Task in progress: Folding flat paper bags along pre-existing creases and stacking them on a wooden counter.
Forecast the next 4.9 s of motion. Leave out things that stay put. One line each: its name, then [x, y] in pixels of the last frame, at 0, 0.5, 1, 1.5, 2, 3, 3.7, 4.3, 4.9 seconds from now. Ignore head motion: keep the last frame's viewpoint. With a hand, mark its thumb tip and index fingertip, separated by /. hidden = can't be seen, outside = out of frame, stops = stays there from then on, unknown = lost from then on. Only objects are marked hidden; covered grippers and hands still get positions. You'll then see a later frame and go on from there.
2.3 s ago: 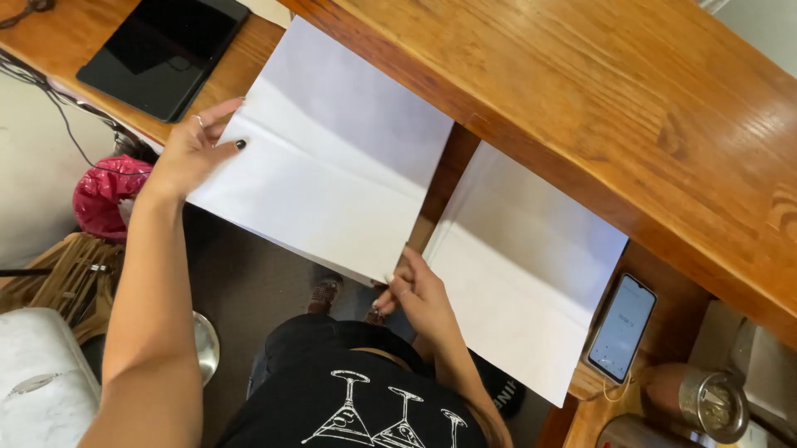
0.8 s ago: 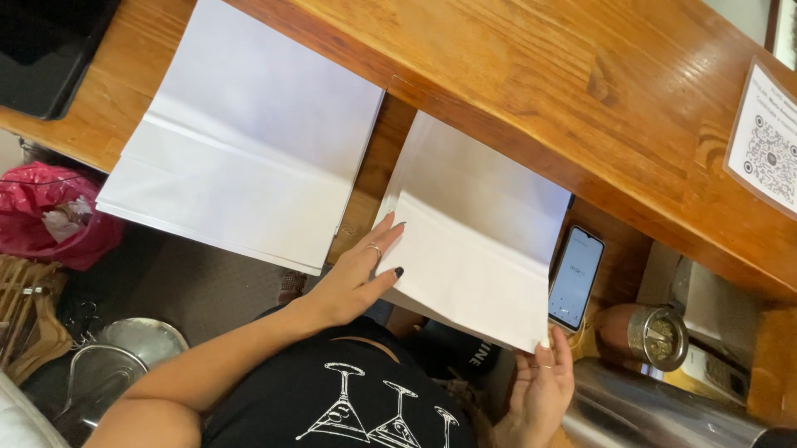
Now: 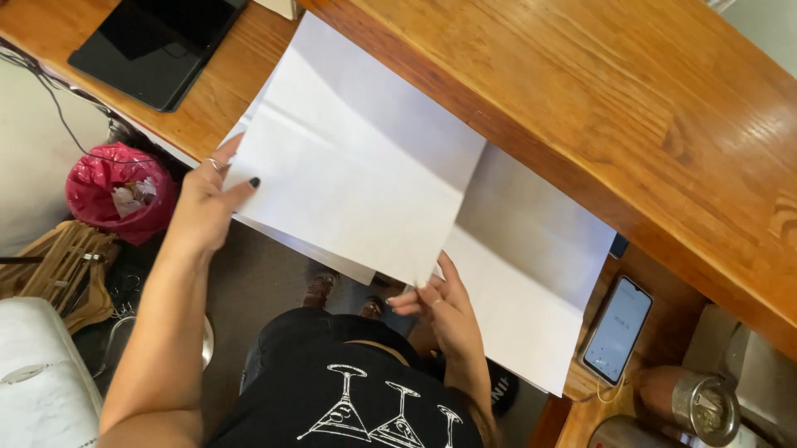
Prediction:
white paper bag: [352, 152] [327, 147] [327, 147] [327, 147] [327, 147] hidden hidden hidden hidden
white paper bag: [526, 268] [526, 268] [526, 268] [520, 261] [497, 252] [335, 151] [335, 151] [335, 151] hidden
white paper bag: hidden hidden hidden hidden hidden [515, 261] [515, 261] [502, 257] [328, 147]
left hand: [258, 180]/[248, 132] [232, 179]/[216, 147] [419, 307]/[430, 264] [445, 310]/[439, 252] [397, 271]/[405, 213] [243, 165]/[213, 126] [449, 351]/[461, 291] [427, 274]/[436, 258] [243, 180]/[233, 156]
right hand: [423, 285]/[432, 250] [396, 286]/[417, 249] [557, 371]/[594, 377] [572, 374]/[602, 370] [532, 366]/[570, 348] [424, 319]/[423, 276] [561, 366]/[600, 365] [532, 363]/[564, 343] [399, 252]/[418, 222]

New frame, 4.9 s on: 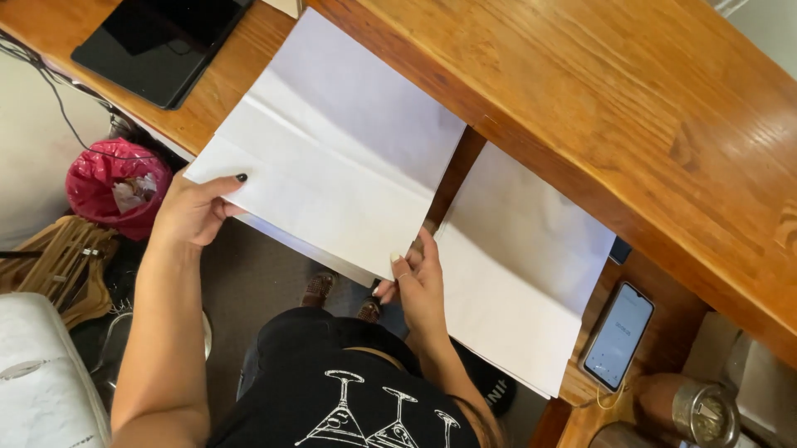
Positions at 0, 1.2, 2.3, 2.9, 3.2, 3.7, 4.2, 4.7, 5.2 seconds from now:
white paper bag: [521, 268] [521, 268] [468, 272] [340, 156] [334, 155] stops
white paper bag: hidden hidden hidden [514, 274] [514, 274] [514, 274] [511, 274] [513, 280] [387, 214]
left hand: [244, 180]/[235, 156] [442, 340]/[448, 264] [388, 283]/[401, 219] [220, 159]/[224, 128] [192, 144]/[157, 118] [429, 334]/[436, 270] [426, 315]/[442, 262] [428, 285]/[430, 245] [309, 190]/[312, 139]
right hand: [399, 256]/[419, 226] [547, 368]/[573, 356] [524, 350]/[544, 330] [402, 244]/[434, 212] [476, 304]/[485, 275] [541, 382]/[567, 369] [557, 395]/[584, 375] [552, 390]/[575, 357] [458, 310]/[481, 280]

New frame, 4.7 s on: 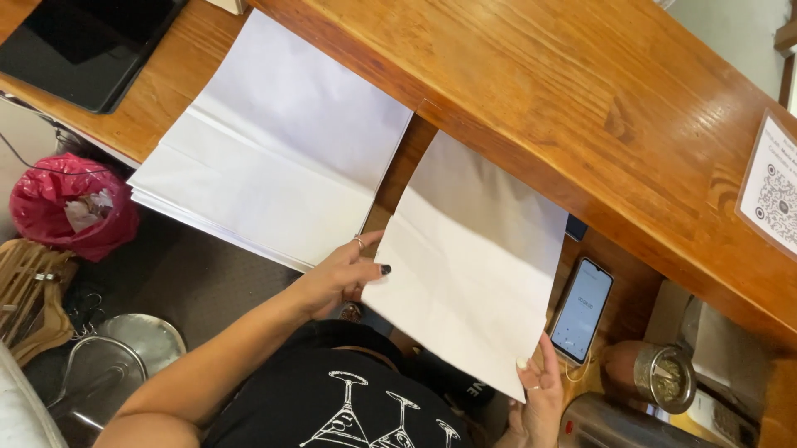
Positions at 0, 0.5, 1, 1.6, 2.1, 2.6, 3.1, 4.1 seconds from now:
white paper bag: [467, 261] [337, 207] [281, 150] [268, 145] [268, 145] [268, 145] hidden hidden
white paper bag: hidden [465, 245] [465, 245] [465, 245] [475, 245] [405, 248] [269, 144] [266, 146]
left hand: [383, 274]/[387, 235] [253, 186]/[253, 135] [159, 146]/[149, 113] [400, 308]/[406, 250] [397, 284]/[398, 230] [302, 280]/[299, 229] [159, 174]/[162, 125] [405, 296]/[407, 242]
right hand: [517, 367]/[539, 334] [422, 298]/[444, 268] [355, 267]/[367, 230] [514, 339]/[546, 329] [517, 332]/[534, 319] [469, 334]/[496, 306] [367, 248]/[381, 215] [512, 322]/[535, 309]

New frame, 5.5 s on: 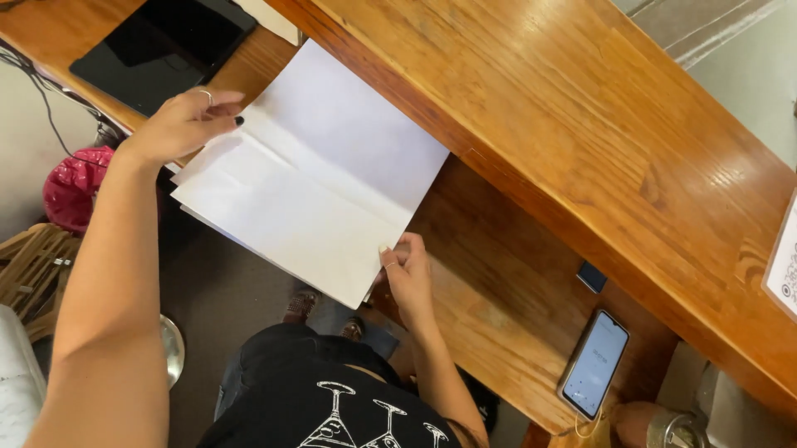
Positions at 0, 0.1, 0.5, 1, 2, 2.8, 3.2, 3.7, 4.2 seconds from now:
white paper bag: [314, 174] [317, 173] [346, 202] [475, 288] [504, 296] [507, 294] [499, 291] [330, 180] [328, 179]
stack of white paper bags: [314, 180] [314, 180] [346, 204] [481, 291] [522, 310] [516, 318] stops
left hand: [234, 123]/[240, 98] [233, 103]/[236, 77] [290, 139]/[299, 117] [427, 236]/[433, 203] [433, 288]/[433, 252] [456, 318]/[445, 261] [421, 298]/[417, 241] [227, 197]/[231, 158] [292, 213]/[292, 189]
right hand: [384, 246]/[389, 245] [386, 247]/[399, 244] [419, 265]/[446, 246] [536, 348]/[551, 332] [549, 389]/[561, 377] [550, 400]/[562, 383] [531, 410]/[562, 383] [461, 360]/[456, 317] [548, 406]/[582, 405]

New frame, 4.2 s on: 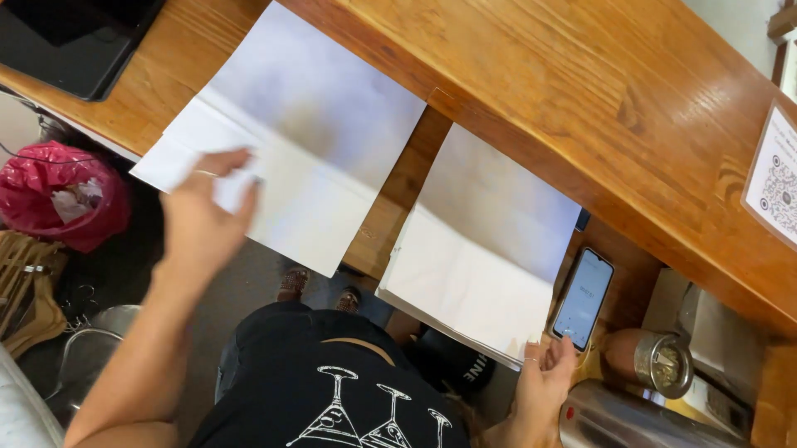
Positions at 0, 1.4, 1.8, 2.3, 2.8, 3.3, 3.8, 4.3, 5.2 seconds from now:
white paper bag: hidden hidden [482, 246] [482, 246] [482, 246] [482, 246] [482, 246] [488, 244] [296, 146]
white paper bag: [483, 243] [375, 192] [287, 144] [287, 144] [290, 148] [294, 145] [294, 145] [294, 145] hidden
left hand: [250, 184]/[245, 157] [287, 194]/[264, 154] [195, 147]/[166, 114] [171, 164]/[157, 137] [166, 166]/[164, 144] [186, 161]/[163, 132] [435, 288]/[428, 231] [411, 258]/[414, 198] [186, 146]/[187, 114]
right hand: [536, 345]/[569, 340] [426, 306]/[441, 274] [349, 264]/[350, 229] [342, 283]/[354, 247] [350, 303]/[354, 261] [469, 326]/[458, 300] [527, 334]/[554, 324] [544, 341]/[570, 335] [369, 274]/[376, 238]

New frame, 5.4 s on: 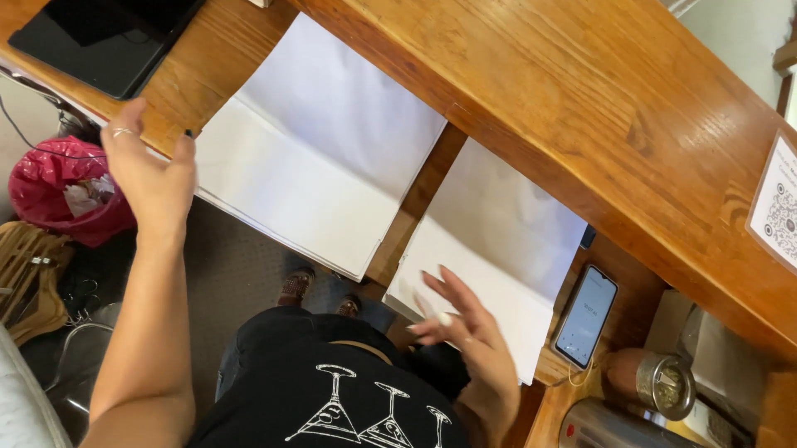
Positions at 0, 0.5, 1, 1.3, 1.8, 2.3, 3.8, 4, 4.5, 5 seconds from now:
white paper bag: [492, 255] [492, 255] [491, 256] [374, 198] [318, 150] [318, 150] hidden hidden hidden hidden
white paper bag: hidden hidden hidden [502, 251] [502, 251] [502, 251] [318, 153] stops
left hand: [180, 140]/[141, 102] [433, 313]/[434, 249] [389, 259]/[416, 226] [257, 197]/[265, 160] [175, 152]/[178, 121] [418, 316]/[423, 249] [205, 159]/[197, 128] [203, 159]/[198, 137] [425, 313]/[424, 243] [433, 298]/[433, 239]
right hand: [446, 319]/[442, 270] [526, 335]/[562, 333] [533, 343]/[549, 328] [439, 285]/[467, 255] [399, 268]/[410, 233] [515, 327]/[545, 314] [386, 266]/[403, 232] [380, 281]/[389, 250] [530, 327]/[564, 327] [545, 350]/[564, 340]

